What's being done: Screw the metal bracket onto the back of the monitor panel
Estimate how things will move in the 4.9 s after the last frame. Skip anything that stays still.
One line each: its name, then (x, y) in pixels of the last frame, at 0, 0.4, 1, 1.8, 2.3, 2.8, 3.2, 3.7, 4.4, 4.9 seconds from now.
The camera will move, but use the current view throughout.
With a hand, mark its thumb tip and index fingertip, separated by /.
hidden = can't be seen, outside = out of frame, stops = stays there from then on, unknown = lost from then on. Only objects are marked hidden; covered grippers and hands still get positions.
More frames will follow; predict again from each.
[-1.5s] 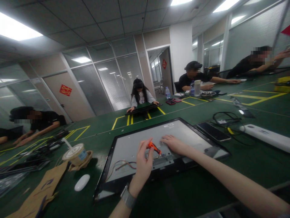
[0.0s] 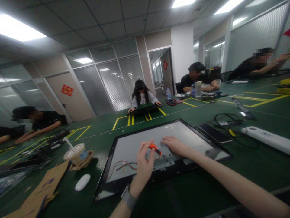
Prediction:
orange and black screwdriver: (156, 150) (156, 150) (157, 151) (157, 150) (155, 150) (155, 149) (155, 149) (155, 149) (146, 148) (147, 148)
left hand: (153, 148)/(154, 141) (153, 148)/(155, 143) (156, 149)/(157, 145) (154, 149)/(157, 143) (153, 148)/(154, 144) (151, 147)/(154, 139) (150, 147)/(153, 139) (151, 147)/(152, 138) (146, 144)/(143, 137) (147, 144)/(145, 138)

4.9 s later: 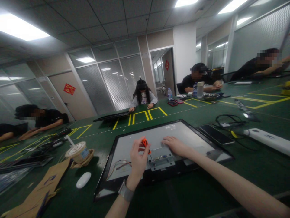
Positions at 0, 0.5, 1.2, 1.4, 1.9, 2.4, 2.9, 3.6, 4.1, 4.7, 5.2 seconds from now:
left hand: (148, 144)/(146, 137) (148, 144)/(145, 137) (149, 145)/(149, 143) (147, 144)/(149, 141) (143, 143)/(147, 139) (143, 141)/(146, 138) (141, 141)/(145, 136) (146, 143)/(147, 140) (145, 143)/(147, 140) (143, 143)/(146, 138) (146, 143)/(147, 141)

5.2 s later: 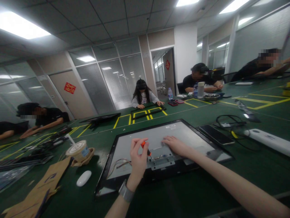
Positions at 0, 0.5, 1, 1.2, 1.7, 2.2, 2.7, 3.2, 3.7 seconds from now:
left hand: (147, 143)/(147, 140) (144, 141)/(148, 140) (143, 142)/(145, 138) (141, 142)/(146, 141) (141, 141)/(146, 141) (141, 141)/(145, 138) (143, 141)/(148, 139) (142, 141)/(147, 137) (148, 144)/(149, 143)

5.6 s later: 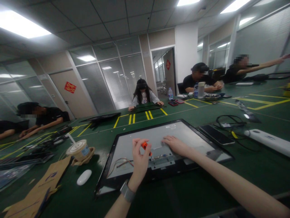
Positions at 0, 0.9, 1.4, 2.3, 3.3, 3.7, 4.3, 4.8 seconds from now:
orange and black screwdriver: (147, 149) (147, 150) (149, 149) (153, 148) (155, 149) (155, 149) (155, 148) (160, 147)
left hand: (148, 143)/(148, 141) (146, 143)/(149, 142) (147, 143)/(147, 140) (154, 146)/(149, 142) (156, 147)/(152, 143) (156, 147)/(152, 142) (156, 147)/(152, 143) (159, 145)/(160, 141)

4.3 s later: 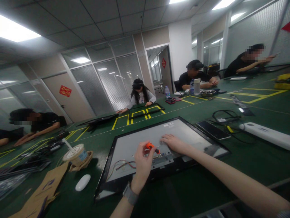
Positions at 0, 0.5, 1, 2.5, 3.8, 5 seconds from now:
left hand: (154, 147)/(150, 143) (156, 144)/(157, 140) (154, 145)/(154, 138) (153, 149)/(156, 140) (157, 151)/(158, 147) (152, 149)/(152, 137)

